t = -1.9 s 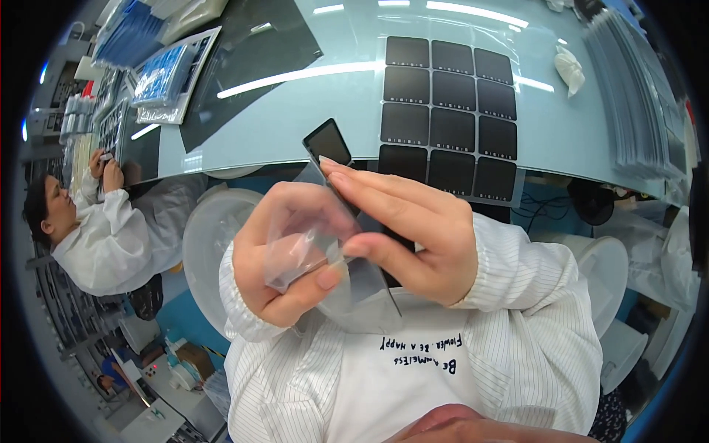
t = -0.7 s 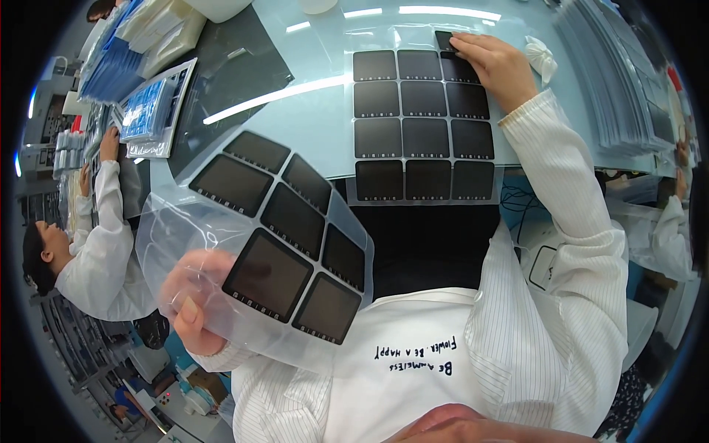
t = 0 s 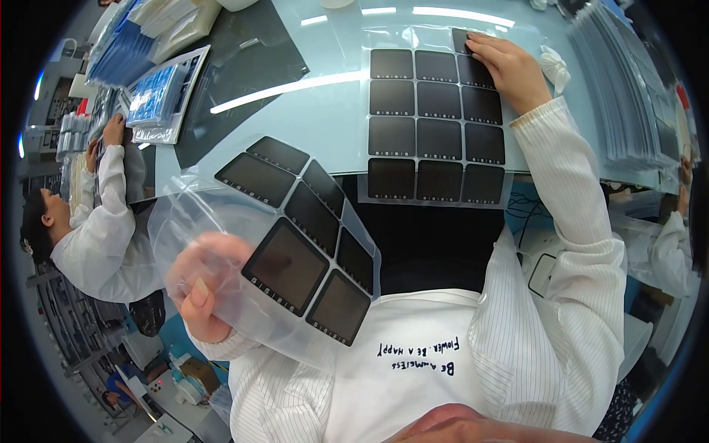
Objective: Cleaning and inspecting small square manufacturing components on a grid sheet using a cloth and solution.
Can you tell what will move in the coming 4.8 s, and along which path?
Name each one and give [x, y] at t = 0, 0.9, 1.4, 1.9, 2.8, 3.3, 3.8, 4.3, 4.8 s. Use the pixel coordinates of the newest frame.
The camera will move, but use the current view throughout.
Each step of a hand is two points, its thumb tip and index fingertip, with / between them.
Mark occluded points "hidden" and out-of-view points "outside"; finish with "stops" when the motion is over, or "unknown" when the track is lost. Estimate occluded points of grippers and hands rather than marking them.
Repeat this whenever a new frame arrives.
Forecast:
clear film with a few dark squares: [271, 249] [312, 268] [337, 273] [279, 267] [279, 247] [284, 259] [316, 276] [322, 281] [269, 243]
small dark square panel: hidden [337, 239] [423, 49] [428, 41] [424, 36] [432, 37] stops
small dark square panel: hidden hidden [420, 286] [365, 271] [358, 241] [374, 251] [375, 219] [379, 201] [502, 63]
left hand: [186, 290]/[214, 268] [319, 303]/[326, 298] [299, 360]/[306, 324] [206, 287]/[230, 293] [195, 262]/[222, 271] [203, 263]/[236, 257] [261, 300]/[322, 232] [319, 319]/[393, 252] [212, 306]/[244, 274]
right hand: [480, 55]/[471, 41] [360, 264]/[327, 224] [436, 36]/[424, 40] [435, 51]/[434, 41] [430, 48]/[432, 40] [384, 301]/[365, 236] [389, 213]/[363, 213] [372, 185]/[375, 202] [515, 48]/[503, 43]

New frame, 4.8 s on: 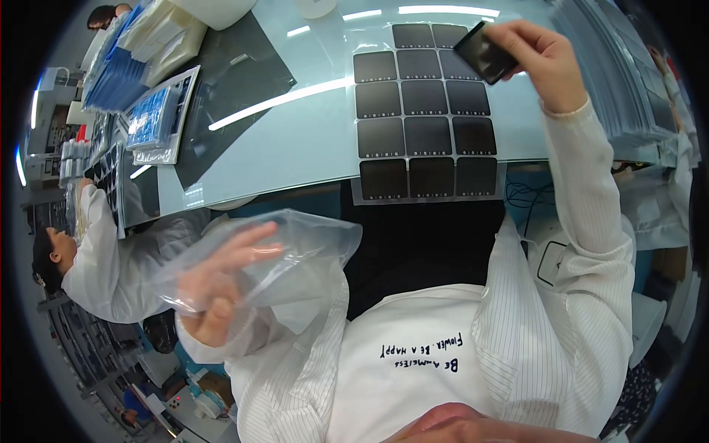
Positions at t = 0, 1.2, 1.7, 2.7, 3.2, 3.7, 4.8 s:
clear film with a few dark squares: [266, 260] [233, 85] stops
white wadded cloth: [537, 51] [537, 51] hidden hidden [492, 100] [441, 110] [528, 31]
small dark square panel: [485, 52] [363, 37] [373, 24] stops
left hand: [214, 325]/[244, 293] [262, 136]/[251, 115] unknown
right hand: [496, 35]/[484, 32] [364, 47]/[367, 41] [401, 36]/[397, 14] [526, 59]/[537, 47] [479, 119]/[484, 100] [456, 129]/[460, 108] [528, 34]/[542, 18]

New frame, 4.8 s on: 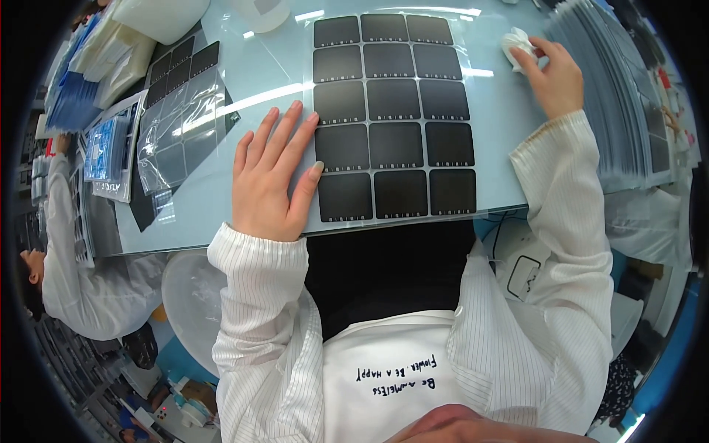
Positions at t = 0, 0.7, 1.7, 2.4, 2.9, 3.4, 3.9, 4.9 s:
grid sheet of dark squares: [392, 105] [392, 105] [655, 84] [636, 91] [637, 94] [558, 108] [351, 149] [352, 137]
white wadded cloth: [518, 49] [517, 52] [517, 52] [517, 52] [517, 52] [517, 52] [517, 52] [422, 83]
small dark square panel: [429, 30] [429, 30] hidden hidden hidden hidden [343, 52] [381, 40]
small dark square panel: [383, 28] [383, 28] hidden hidden hidden hidden [300, 73] [328, 52]
small dark square panel: [337, 31] [337, 31] hidden hidden hidden hidden [257, 101] [286, 63]
small dark square panel: [443, 100] [443, 100] hidden [658, 89] [660, 91] [586, 41] [388, 117] [407, 120]
right hand: [517, 51]/[536, 34] [502, 177]/[482, 149] unknown

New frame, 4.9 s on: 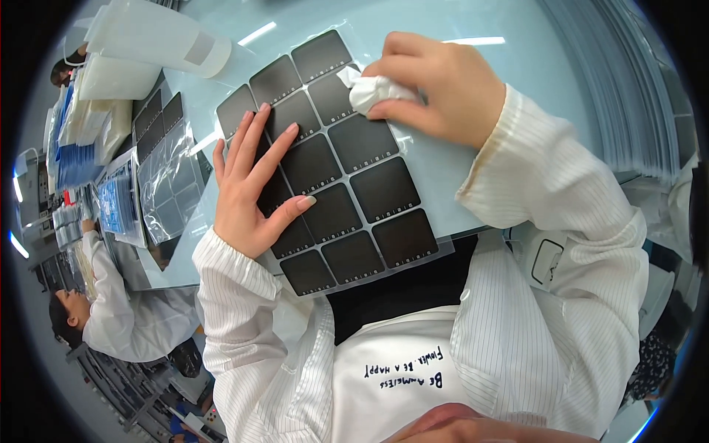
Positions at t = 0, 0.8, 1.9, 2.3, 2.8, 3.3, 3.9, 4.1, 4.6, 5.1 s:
clear film with a few dark squares: [168, 166] [168, 166] [168, 166] [168, 166] [168, 166] [168, 166] [150, 219] [189, 304] [238, 333] [253, 305]
grid sheet of dark squares: [318, 166] [318, 166] [300, 133] [287, 150] stops
white wadded cloth: [374, 91] [454, 30] stops
small dark square panel: [321, 55] [321, 55] [299, 14] [303, 48] stops
small dark square panel: [276, 80] [276, 80] [258, 43] [262, 70] stops
small dark square panel: [236, 109] [236, 109] [221, 75] [227, 92] stops
small dark square panel: [363, 142] [363, 142] [207, 211] hidden hidden hidden hidden hidden hidden hidden
small dark square panel: hidden hidden hidden hidden hidden hidden hidden hidden [164, 305] [195, 287]
left hand: [311, 201]/[290, 130] [310, 199]/[289, 131] [190, 217]/[204, 232] [234, 279]/[239, 282] [233, 282]/[238, 264] [149, 143]/[144, 171] [118, 217]/[115, 210] [139, 308]/[134, 281] [205, 364]/[200, 312] [215, 342]/[220, 316]
right hand: [378, 139]/[366, 106] [407, 147]/[404, 107] [383, 86]/[373, 74] [383, 108]/[379, 58] [385, 112]/[383, 56] [379, 101]/[388, 61] [334, 132]/[326, 87] [200, 297]/[144, 258] [231, 327]/[176, 292] [228, 264]/[220, 244]

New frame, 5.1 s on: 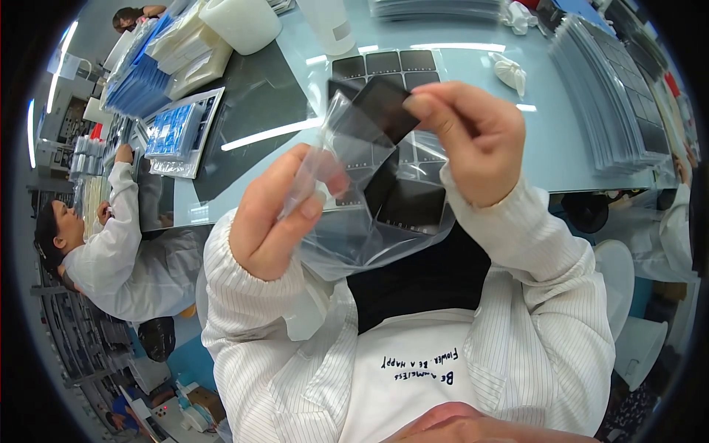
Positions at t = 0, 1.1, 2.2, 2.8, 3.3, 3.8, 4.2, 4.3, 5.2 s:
clear film with a few dark squares: [366, 188] [239, 120] stops
grid sheet of dark squares: [393, 124] [393, 124] [393, 124] [389, 118] [560, 73] [623, 85] [618, 82] stops
grid sheet of dark squares: hidden hidden hidden hidden outside outside outside outside [415, 148]
small dark square panel: [384, 109] [425, 108] [426, 110] [422, 102] hidden hidden hidden hidden hidden
left hand: [315, 208]/[337, 181] [225, 132]/[214, 119] [325, 162]/[333, 124] [327, 161]/[325, 119] [327, 164]/[319, 124] [330, 165]/[321, 127] [331, 164]/[321, 129] [334, 162]/[322, 128] [327, 141]/[338, 117]
right hand: [410, 110]/[403, 101] [443, 119]/[438, 108] [495, 157]/[480, 149] [431, 198]/[440, 158] [645, 124]/[652, 110] [672, 142]/[677, 153] [536, 28]/[539, 9] [485, 11]/outside [497, 162]/[480, 153]

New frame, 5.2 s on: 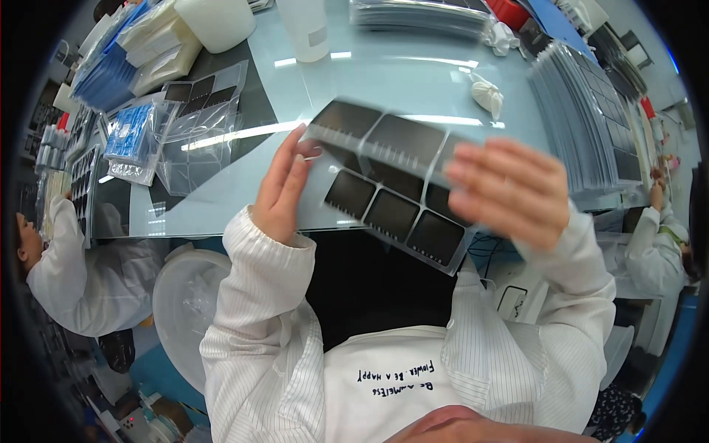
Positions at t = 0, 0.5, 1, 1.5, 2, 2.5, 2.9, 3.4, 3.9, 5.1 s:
grid sheet of dark squares: [393, 177] [409, 204] [430, 232] [432, 240] [427, 243] [423, 243] [421, 242] [424, 247] [413, 271] [433, 227]
left hand: [294, 158]/[306, 131] [332, 209]/[334, 180] [345, 255]/[312, 177] [349, 272]/[314, 191] [328, 275]/[295, 195] [312, 267]/[268, 191] [307, 264]/[259, 190] [321, 263]/[271, 187] [399, 256]/[379, 235] [307, 254]/[330, 211]
right hand: [477, 195]/[461, 186] [493, 190]/[494, 173] [514, 212]/[503, 213] [521, 219]/[513, 226] [515, 227]/[508, 236] [506, 232]/[500, 238] [504, 235]/[496, 236] [490, 244]/[487, 235] [464, 258]/[462, 249] [531, 225]/[524, 206]

